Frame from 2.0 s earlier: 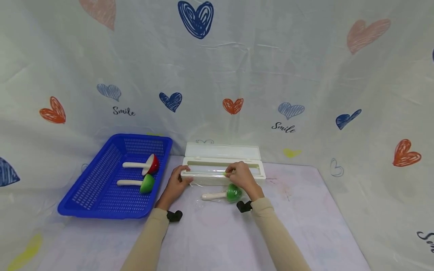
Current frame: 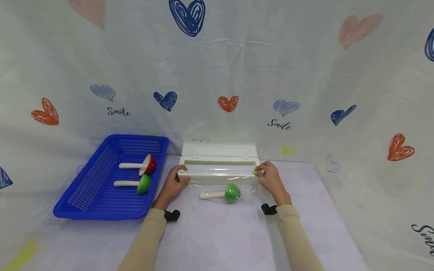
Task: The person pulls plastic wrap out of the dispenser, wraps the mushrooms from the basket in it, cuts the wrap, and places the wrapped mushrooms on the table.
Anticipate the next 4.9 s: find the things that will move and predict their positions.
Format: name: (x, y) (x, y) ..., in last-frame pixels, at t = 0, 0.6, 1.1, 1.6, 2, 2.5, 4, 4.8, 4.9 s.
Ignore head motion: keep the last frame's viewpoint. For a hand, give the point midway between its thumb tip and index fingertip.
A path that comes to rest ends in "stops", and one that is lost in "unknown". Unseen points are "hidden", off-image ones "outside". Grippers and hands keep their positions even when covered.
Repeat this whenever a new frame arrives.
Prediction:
green-capped toy mushroom: (225, 194) (225, 194) (223, 205) (223, 207) (226, 210) (225, 214) (224, 198) stops
clear plastic wrap sheet: (218, 191) (218, 191) (214, 200) (217, 205) (222, 209) (221, 213) (220, 197) (216, 200) (217, 200)
left hand: (185, 175) (185, 171) (178, 167) (204, 197) (207, 209) (205, 216) (199, 201) (196, 194) (196, 196)
right hand: (254, 175) (257, 173) (228, 201) (230, 203) (238, 208) (237, 215) (238, 202) (234, 193) (235, 192)

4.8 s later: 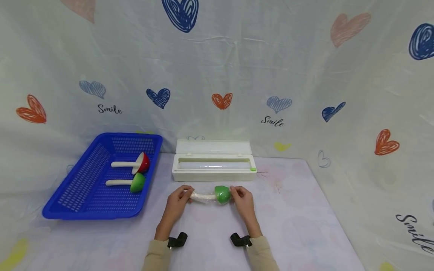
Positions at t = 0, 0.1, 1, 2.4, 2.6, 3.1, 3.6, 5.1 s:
green-capped toy mushroom: (215, 196) (216, 195) (216, 197) (216, 190) (216, 191) (214, 188) (225, 189) (280, 179)
clear plastic wrap sheet: (211, 196) (212, 197) (212, 197) (211, 190) (212, 191) (209, 188) (220, 190) (276, 178)
left hand: (191, 191) (191, 193) (189, 196) (189, 198) (190, 197) (188, 194) (200, 197) (257, 193)
right hand: (229, 190) (229, 189) (229, 191) (229, 192) (229, 192) (227, 192) (239, 191) (298, 182)

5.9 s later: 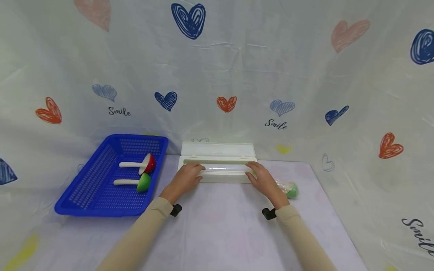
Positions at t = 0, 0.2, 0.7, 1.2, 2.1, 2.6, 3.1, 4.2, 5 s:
clear plastic wrap sheet: hidden hidden hidden hidden (219, 167) (219, 169) (221, 172) (222, 177) (222, 172)
left hand: (201, 175) (196, 175) (193, 169) (194, 167) (194, 169) (196, 174) (196, 178) (195, 183) (193, 174)
right hand: (245, 170) (240, 173) (239, 171) (238, 168) (240, 169) (240, 174) (243, 180) (248, 185) (251, 177)

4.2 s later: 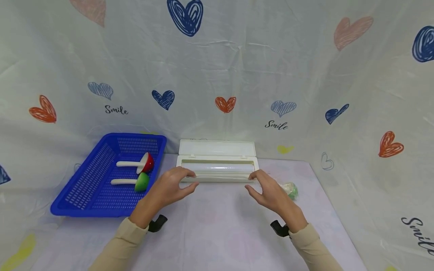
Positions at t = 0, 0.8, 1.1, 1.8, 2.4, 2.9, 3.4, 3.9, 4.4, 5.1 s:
red-capped toy mushroom: (140, 163) (140, 163) (140, 163) (140, 163) (140, 163) (140, 163) (140, 163) (140, 163) (142, 163) (122, 156)
clear plastic wrap sheet: (220, 177) (220, 173) (221, 173) (218, 204) (220, 203) (219, 206) stops
left hand: (193, 183) (190, 175) (191, 178) (188, 235) (190, 233) (183, 236) (148, 174) (134, 153) (130, 165) (109, 162)
right hand: (247, 185) (249, 177) (251, 179) (241, 222) (241, 230) (247, 223) stops

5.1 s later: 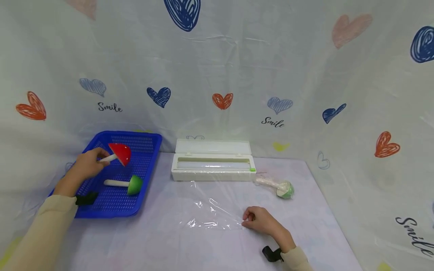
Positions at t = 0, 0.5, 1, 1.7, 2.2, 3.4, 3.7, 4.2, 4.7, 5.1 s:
red-capped toy mushroom: (115, 156) (130, 158) (173, 180) (219, 198) (225, 201) (225, 200) (226, 202) (225, 200) (222, 197) (222, 196)
clear plastic wrap sheet: (212, 205) (212, 205) (213, 206) (215, 210) (218, 210) (220, 200) (220, 199) (213, 194) (211, 202) (209, 204)
left hand: (102, 161) (118, 162) (165, 183) (209, 203) (217, 207) (218, 206) (218, 207) (217, 208) (207, 205) (184, 231)
right hand: (242, 225) (243, 225) (242, 226) (242, 227) (242, 227) (253, 220) (257, 218) (235, 195) (226, 196) (226, 195)

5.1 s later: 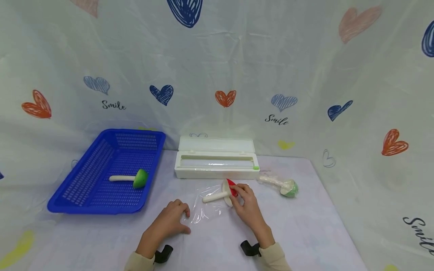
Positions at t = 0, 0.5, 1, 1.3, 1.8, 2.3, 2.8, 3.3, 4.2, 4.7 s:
red-capped toy mushroom: (224, 194) (224, 193) (224, 193) (225, 193) (223, 188) (224, 180) (222, 175) (225, 173) (227, 173) (229, 174)
clear plastic wrap sheet: (212, 202) (212, 196) (213, 191) (216, 190) (217, 188) (216, 178) (216, 174) (218, 172) stops
left hand: (187, 228) (185, 213) (198, 183) (206, 189) (207, 197) (202, 183) (205, 182) (206, 177) stops
right hand: (229, 193) (228, 193) (226, 193) (227, 194) (235, 192) (230, 185) (226, 177) (228, 175) stops

